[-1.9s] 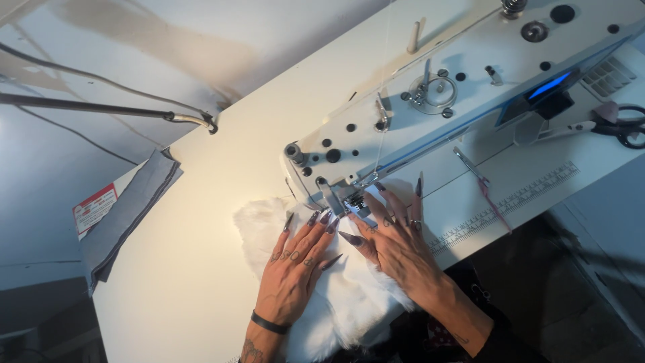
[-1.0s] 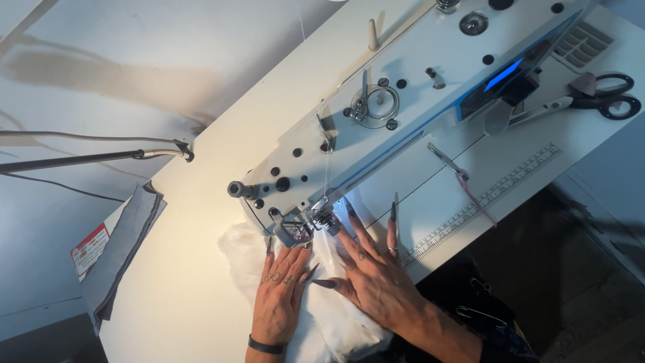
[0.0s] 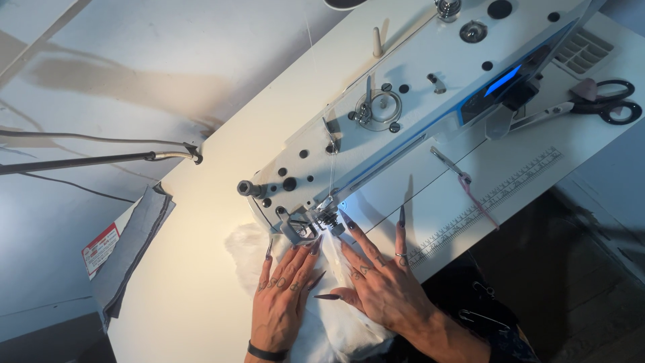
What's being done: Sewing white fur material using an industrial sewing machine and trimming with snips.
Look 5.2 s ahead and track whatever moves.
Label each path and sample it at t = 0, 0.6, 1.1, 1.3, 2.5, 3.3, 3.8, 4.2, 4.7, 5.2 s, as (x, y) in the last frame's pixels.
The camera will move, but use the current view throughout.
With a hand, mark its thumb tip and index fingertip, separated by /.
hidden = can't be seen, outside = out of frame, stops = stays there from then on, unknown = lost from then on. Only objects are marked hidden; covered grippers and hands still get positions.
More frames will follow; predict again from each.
white fur fabric piece: (314, 290) (316, 291) (311, 293) (313, 292) (305, 287) (301, 296) (305, 312) (308, 319) (308, 314) (309, 312)
left hand: (314, 284)/(316, 254) (317, 282)/(322, 253) (330, 284)/(330, 254) (328, 284)/(324, 252) (326, 280)/(318, 249) (331, 277)/(322, 250) (332, 287)/(321, 262) (333, 287)/(320, 264) (331, 283)/(321, 259) (330, 285)/(324, 257)
right hand: (334, 291)/(356, 280) (338, 312)/(347, 294) (348, 350)/(360, 322) (381, 301)/(372, 275) (348, 293)/(343, 267) (353, 295)/(346, 277) (356, 312)/(345, 283) (361, 311)/(348, 286) (354, 307)/(345, 283) (353, 301)/(342, 277)

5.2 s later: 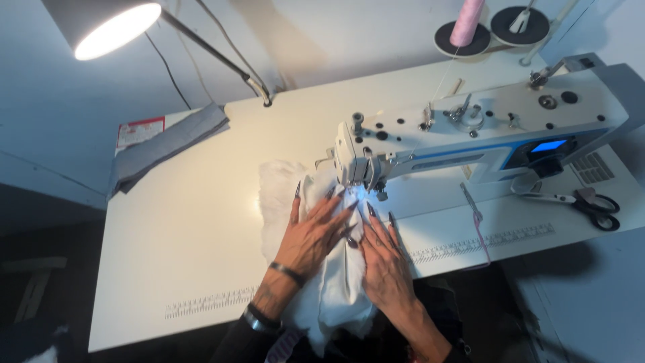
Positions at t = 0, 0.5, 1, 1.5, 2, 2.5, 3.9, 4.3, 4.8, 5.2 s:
white fur fabric piece: (317, 247) (314, 229) (318, 237) (316, 229) stops
left hand: (345, 234)/(349, 212) (304, 293)/(302, 281) (277, 276)/(251, 253) (327, 249)/(330, 221) (351, 250)/(355, 220) (341, 235)/(332, 221) (351, 249)/(351, 230) (354, 255)/(356, 232) (344, 245)/(355, 225) (339, 259)/(353, 229)
right hand: (359, 252)/(356, 233) (356, 283)/(363, 260) (376, 246)/(390, 213) (346, 239)/(355, 208) (353, 261)/(358, 228) (371, 264)/(365, 242) (355, 243)/(355, 212) (362, 244)/(359, 227) (362, 248)/(361, 226) (361, 254)/(358, 234)

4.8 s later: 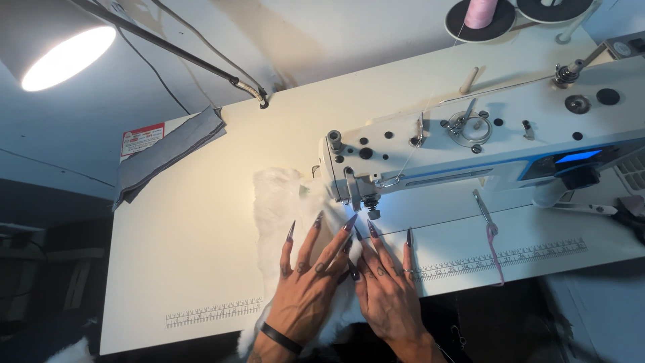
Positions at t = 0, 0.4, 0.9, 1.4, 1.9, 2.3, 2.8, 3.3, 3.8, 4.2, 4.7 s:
white fur fabric piece: (307, 257) (307, 255) (304, 262) (310, 258) (310, 256) (308, 254) (304, 254) (299, 262) (298, 270) (298, 270) (306, 265)
left hand: (337, 279)/(350, 256) (332, 293)/(346, 261) (345, 277)/(341, 246) (356, 287)/(345, 253) (346, 290)/(341, 260) (334, 264)/(335, 233) (352, 273)/(346, 240) (350, 277)/(343, 247) (350, 275)/(342, 246) (349, 278)/(341, 251) (352, 270)/(346, 240)
right hand: (358, 280)/(358, 254) (357, 287)/(355, 263) (352, 301)/(355, 284) (383, 298)/(374, 277) (351, 263)/(356, 246) (348, 271)/(355, 261) (361, 288)/(356, 278) (361, 300)/(357, 280) (360, 302)/(354, 279) (362, 298)/(357, 278) (358, 292)/(355, 272)

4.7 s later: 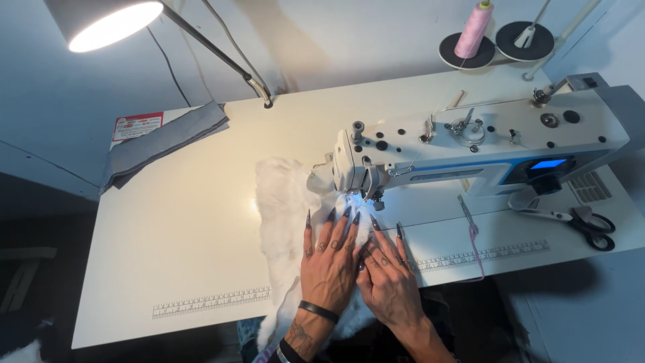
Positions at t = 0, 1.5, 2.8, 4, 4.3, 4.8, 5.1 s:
white fur fabric piece: (314, 244) (306, 236) (320, 240) (323, 236) (328, 235) (325, 245) (336, 243)
left hand: (359, 248)/(354, 221) (313, 154)/(312, 158) (331, 170)/(340, 160) (305, 195)/(298, 187) (354, 273)/(330, 269) (312, 265)/(308, 264) (352, 281)/(358, 267)
right hand: (363, 269)/(359, 253) (361, 273)/(357, 252) (367, 243)/(366, 248) (340, 279)/(342, 291) (375, 236)/(400, 202) (351, 269)/(360, 237) (365, 289)/(370, 268)

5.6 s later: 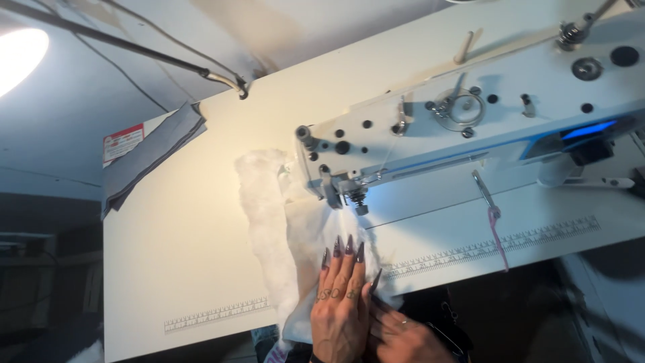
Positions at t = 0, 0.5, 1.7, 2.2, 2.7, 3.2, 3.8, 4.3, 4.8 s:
left hand: (371, 287)/(362, 262) (341, 302)/(333, 285) (363, 299)/(356, 275) (353, 292)/(346, 275) (340, 265)/(344, 231) (351, 257)/(349, 231) (360, 268)/(337, 232) (344, 267)/(334, 234) (342, 266)/(336, 235)
right hand: (354, 357)/(361, 334) (338, 252)/(343, 211) (361, 265)/(353, 213) (367, 269)/(347, 234) (358, 310)/(367, 287) (347, 320)/(364, 290) (357, 258)/(359, 218) (346, 250)/(351, 213) (351, 261)/(358, 233)

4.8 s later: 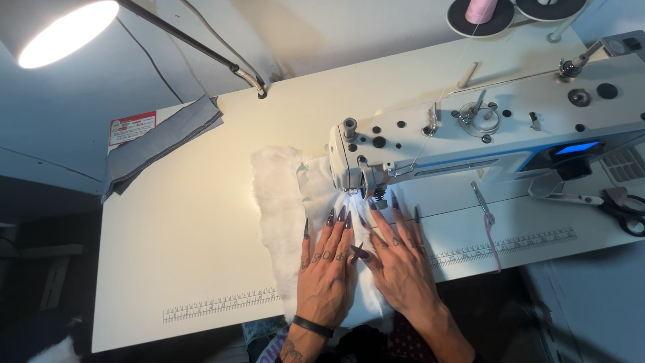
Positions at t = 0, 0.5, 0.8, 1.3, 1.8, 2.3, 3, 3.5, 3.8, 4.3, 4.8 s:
white fur fabric piece: (321, 237) (323, 237) (322, 237) (323, 238) (311, 243) (311, 247) (318, 243) (319, 244) (317, 243) (321, 241) (329, 245)
left hand: (353, 260)/(349, 230) (355, 259)/(356, 231) (359, 265)/(358, 233) (358, 263)/(355, 235) (346, 264)/(348, 235) (342, 272)/(344, 239) (345, 272)/(350, 241) (346, 272)/(351, 241) (346, 271)/(350, 239) (346, 268)/(347, 239) (350, 255)/(361, 234)
right hand: (363, 254)/(367, 232) (364, 259)/(370, 251) (365, 270)/(372, 256) (374, 229)/(380, 211) (352, 208)/(364, 206) (345, 213)/(357, 210) (353, 220)/(361, 226) (361, 232)/(356, 213) (360, 231)/(361, 224) (370, 237)/(372, 244) (370, 256)/(386, 238)

